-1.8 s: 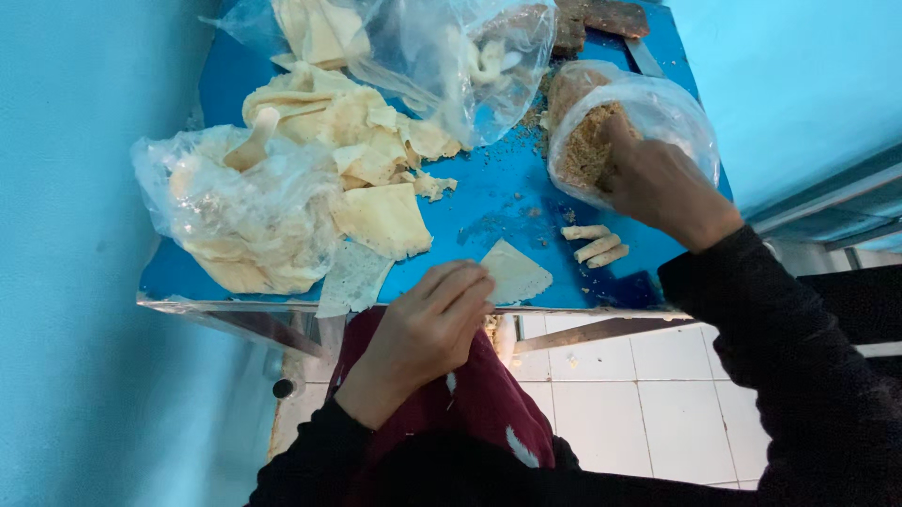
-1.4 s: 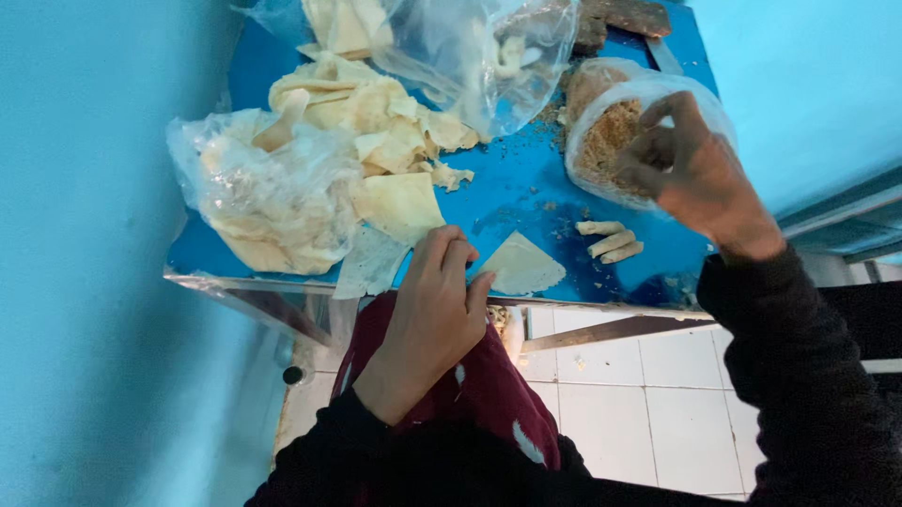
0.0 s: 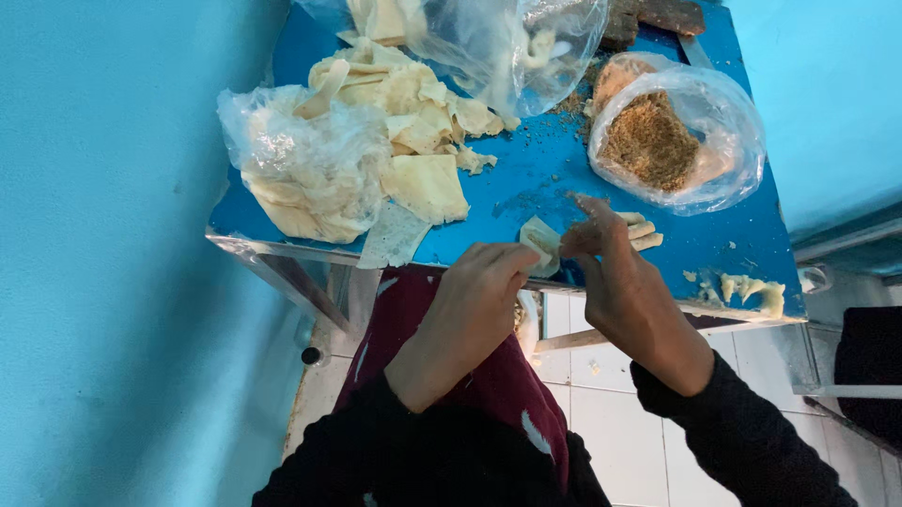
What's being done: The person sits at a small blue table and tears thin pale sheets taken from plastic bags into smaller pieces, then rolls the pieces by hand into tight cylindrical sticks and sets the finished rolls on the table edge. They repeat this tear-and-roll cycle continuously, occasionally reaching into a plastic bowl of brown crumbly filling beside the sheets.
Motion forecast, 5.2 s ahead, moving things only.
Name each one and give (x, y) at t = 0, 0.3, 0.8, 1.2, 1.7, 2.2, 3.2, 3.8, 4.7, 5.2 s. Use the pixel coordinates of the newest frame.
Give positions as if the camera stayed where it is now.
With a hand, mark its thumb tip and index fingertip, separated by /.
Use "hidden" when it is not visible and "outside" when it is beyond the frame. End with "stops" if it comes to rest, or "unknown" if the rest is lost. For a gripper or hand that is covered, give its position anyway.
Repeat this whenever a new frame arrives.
thin pale pastry wrapper: (540, 246) (538, 245) (544, 245) (539, 239) (521, 244) (528, 234) (526, 226) (613, 196) stops
thin pale pastry wrapper: hidden hidden hidden hidden hidden hidden hidden (444, 169) (552, 202) (558, 144)
left hand: (518, 276)/(532, 255) (517, 273)/(525, 263) (521, 259)/(532, 247) (525, 268)/(527, 259) (502, 234)/(500, 237) (503, 264)/(503, 255) (451, 216)/(458, 187) (457, 138)/(464, 139) (474, 224)/(491, 216) (470, 226)/(488, 214)
right hand: (580, 263)/(579, 203) (570, 264)/(574, 201) (555, 288)/(562, 215) (561, 250)/(553, 196) (532, 251)/(522, 197) (539, 251)/(531, 214) (540, 230)/(544, 183) (648, 194)/(658, 160) (549, 179)/(540, 135) (549, 160)/(562, 83)

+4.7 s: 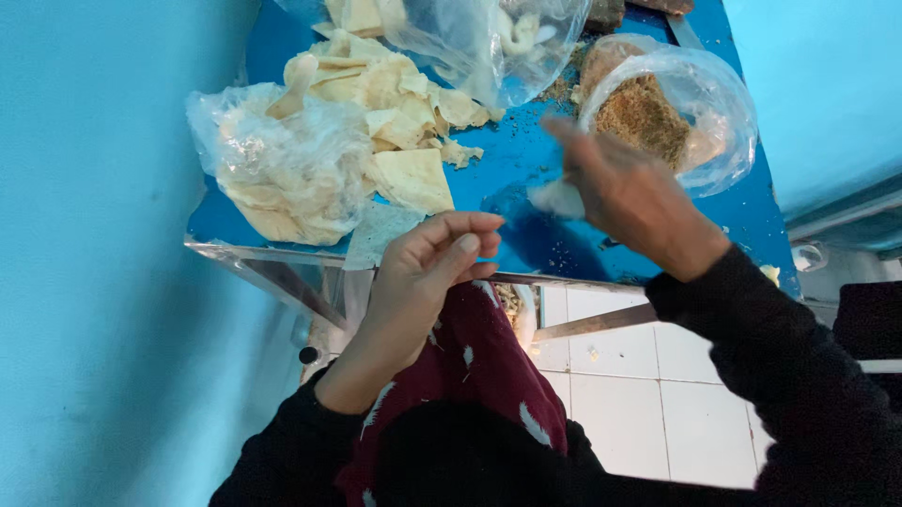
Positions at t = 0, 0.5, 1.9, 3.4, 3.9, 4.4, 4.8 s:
thin pale pastry wrapper: (557, 199) (562, 133) (561, 229) stops
left hand: (473, 239)/(494, 226) (468, 242)/(490, 225) (571, 234)/(588, 215) (530, 242)/(535, 230) (550, 215)/(545, 204) (550, 220)/(542, 214) (556, 227)/(547, 220)
right hand: (561, 176)/(548, 123) (561, 154)/(578, 53) (840, 297)/(798, 257) (680, 168)/(641, 151) (662, 120)/(652, 76) (621, 161)/(624, 113) (615, 231)/(590, 196)

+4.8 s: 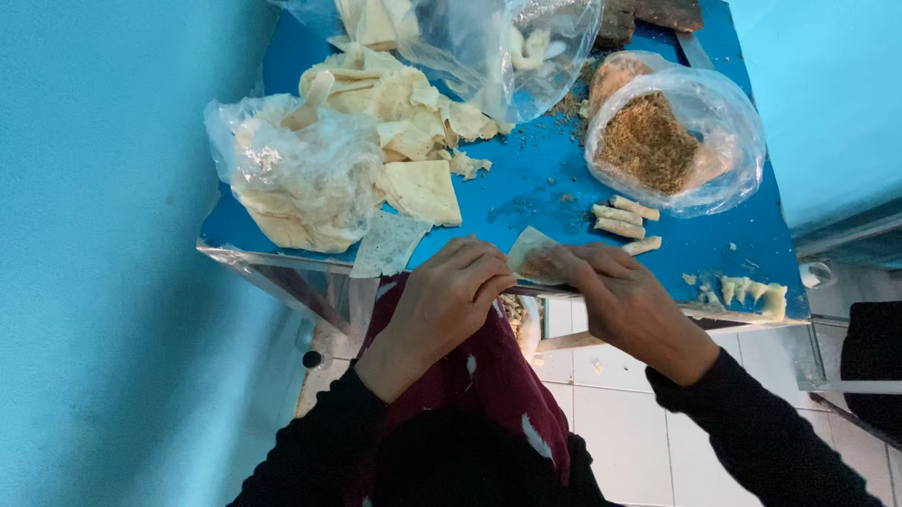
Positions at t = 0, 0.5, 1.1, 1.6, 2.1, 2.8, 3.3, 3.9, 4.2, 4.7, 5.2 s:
thin pale pastry wrapper: (533, 255) (533, 255) (549, 266) (542, 262) (548, 253) (542, 259) (551, 268) (542, 250) (619, 212) hidden hidden
stack of pale pastry wrappers: (421, 193) (421, 193) (421, 193) (421, 193) (421, 193) (421, 193) (421, 193) (421, 193) (448, 197) (462, 214) (482, 155)
left hand: (512, 279)/(502, 272) (530, 306)/(536, 293) (527, 311)/(532, 282) (524, 307)/(534, 284) (544, 290)/(550, 277) (544, 266)/(532, 259) (541, 301)/(542, 291) (499, 238)/(483, 199) (441, 192)/(440, 178) (452, 221)/(464, 196) (337, 178)/(391, 119)
right hand: (582, 282)/(550, 247) (611, 278)/(581, 240) (600, 273)/(587, 218) (572, 295)/(570, 229) (573, 269)/(568, 197) (573, 275)/(565, 213) (588, 282)/(591, 229) (578, 265)/(567, 203) (642, 222)/(651, 180) (498, 231)/(513, 169) (485, 184)/(523, 99)

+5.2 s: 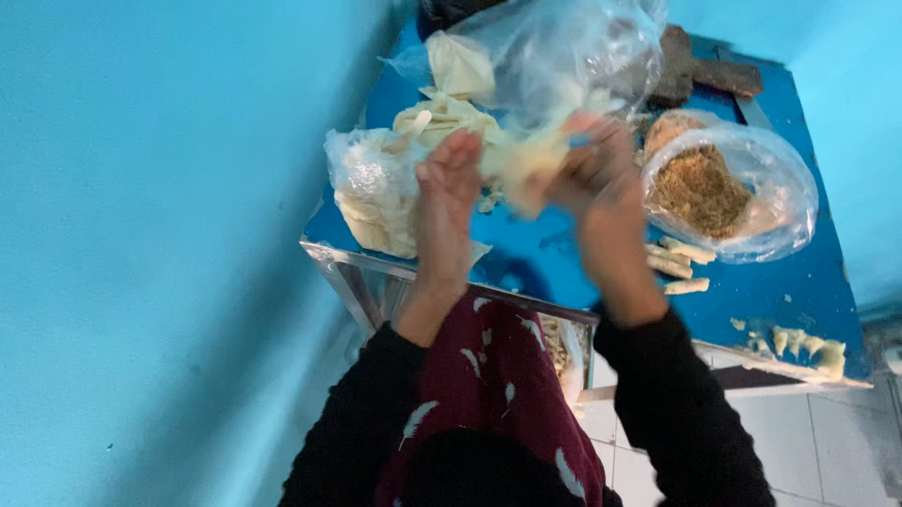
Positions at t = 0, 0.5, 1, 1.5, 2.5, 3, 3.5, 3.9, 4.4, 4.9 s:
stack of pale pastry wrappers: (533, 172) (560, 211) (607, 194) (617, 241) (572, 264) (570, 272) (499, 229) stops
thin pale pastry wrapper: hidden hidden hidden hidden hidden (604, 269) (615, 263) (584, 276) (595, 277) (596, 279)
left hand: (420, 166)/(463, 130) (519, 232)/(543, 194) (501, 277)/(492, 240) (502, 178)/(517, 145) (591, 266)/(588, 251) (570, 261)/(567, 246) (601, 271)/(596, 248) (591, 277)/(583, 270) (597, 281)/(589, 274) (590, 274)/(586, 270)
right hand: (533, 185)/(569, 120) (576, 205)/(617, 156) (636, 201)/(674, 154) (651, 237)/(672, 187) (609, 256)/(635, 226) (629, 251)/(637, 229) (647, 263)/(672, 234) (621, 279)/(645, 251) (627, 279)/(643, 252) (612, 291)/(640, 259)

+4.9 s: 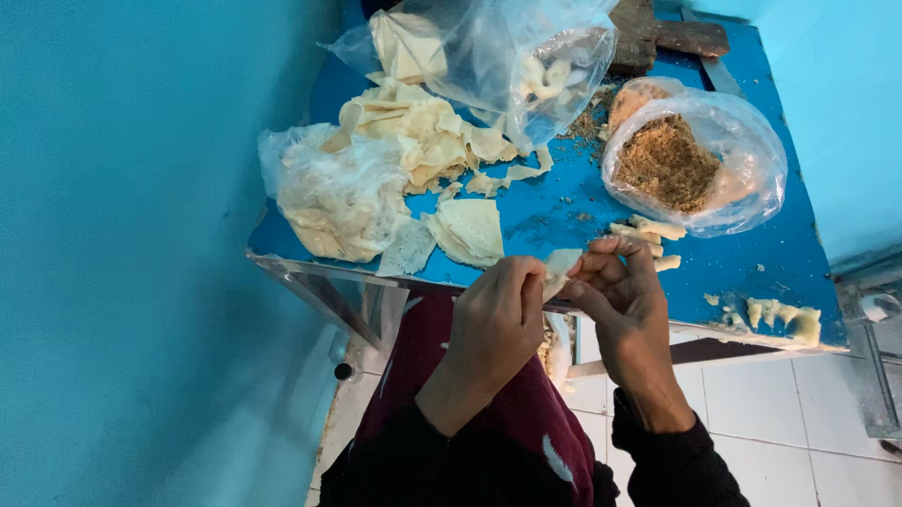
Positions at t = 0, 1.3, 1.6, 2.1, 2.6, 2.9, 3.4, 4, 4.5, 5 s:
thin pale pastry wrapper: (560, 270) (554, 265) (554, 265) (554, 265) (554, 265) (544, 260) (553, 264) stops
narrow pastry scrap: (531, 169) (531, 169) (531, 169) (531, 169) (531, 169) (531, 169) (531, 169) (512, 160) (514, 191) (618, 163)
left hand: (541, 275)/(536, 272) (525, 292)/(533, 268) (535, 286)/(536, 265) (528, 291)/(540, 270) (510, 279)/(516, 262) (519, 264)/(510, 263) (517, 281)/(523, 264) (503, 290)/(514, 272) (490, 206)/(453, 153) (479, 236)/(491, 233)
right hand: (569, 289)/(596, 251) (773, 327)/(743, 280) (808, 374)/(760, 321) (651, 286)/(605, 256) (588, 250)/(555, 216) (563, 258)/(550, 206) (577, 264)/(583, 205) (508, 164)/(503, 136) (505, 178)/(519, 139) (606, 179)/(622, 146)

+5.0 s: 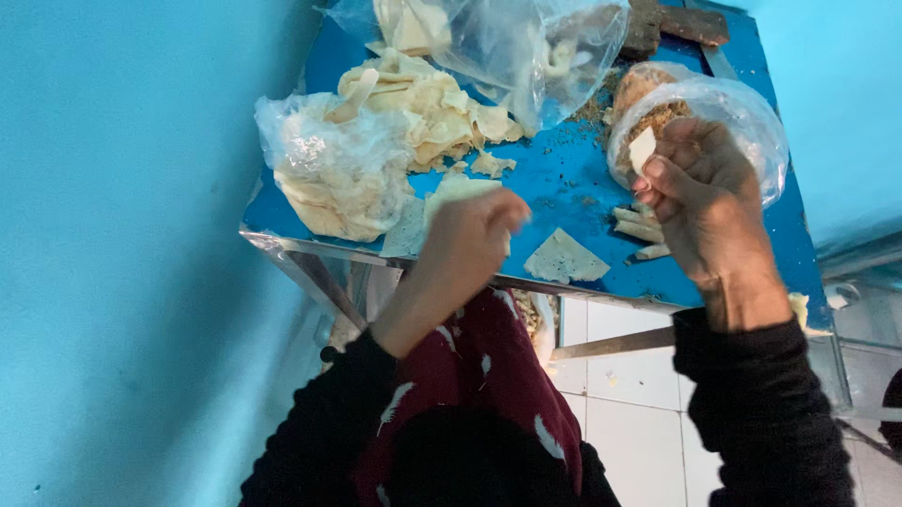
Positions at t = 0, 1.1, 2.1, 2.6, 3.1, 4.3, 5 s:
thin pale pastry wrapper: (565, 259) (565, 259) (565, 259) (565, 259) (580, 259) (581, 249) (568, 255)
narrow pastry scrap: (643, 149) (584, 266) hidden hidden hidden hidden hidden
left hand: (508, 218)/(519, 217) (538, 288)/(564, 272) (551, 251)/(535, 243) (523, 264)/(527, 260) (554, 275)/(565, 255) (574, 256)/(582, 242) (563, 243)/(563, 249)
right hand: (643, 164)/(660, 131) (716, 148)/(719, 128) (573, 243)/(588, 208) (623, 275)/(606, 246) (638, 270)/(627, 220) (599, 248)/(593, 185) (592, 247)/(587, 193)

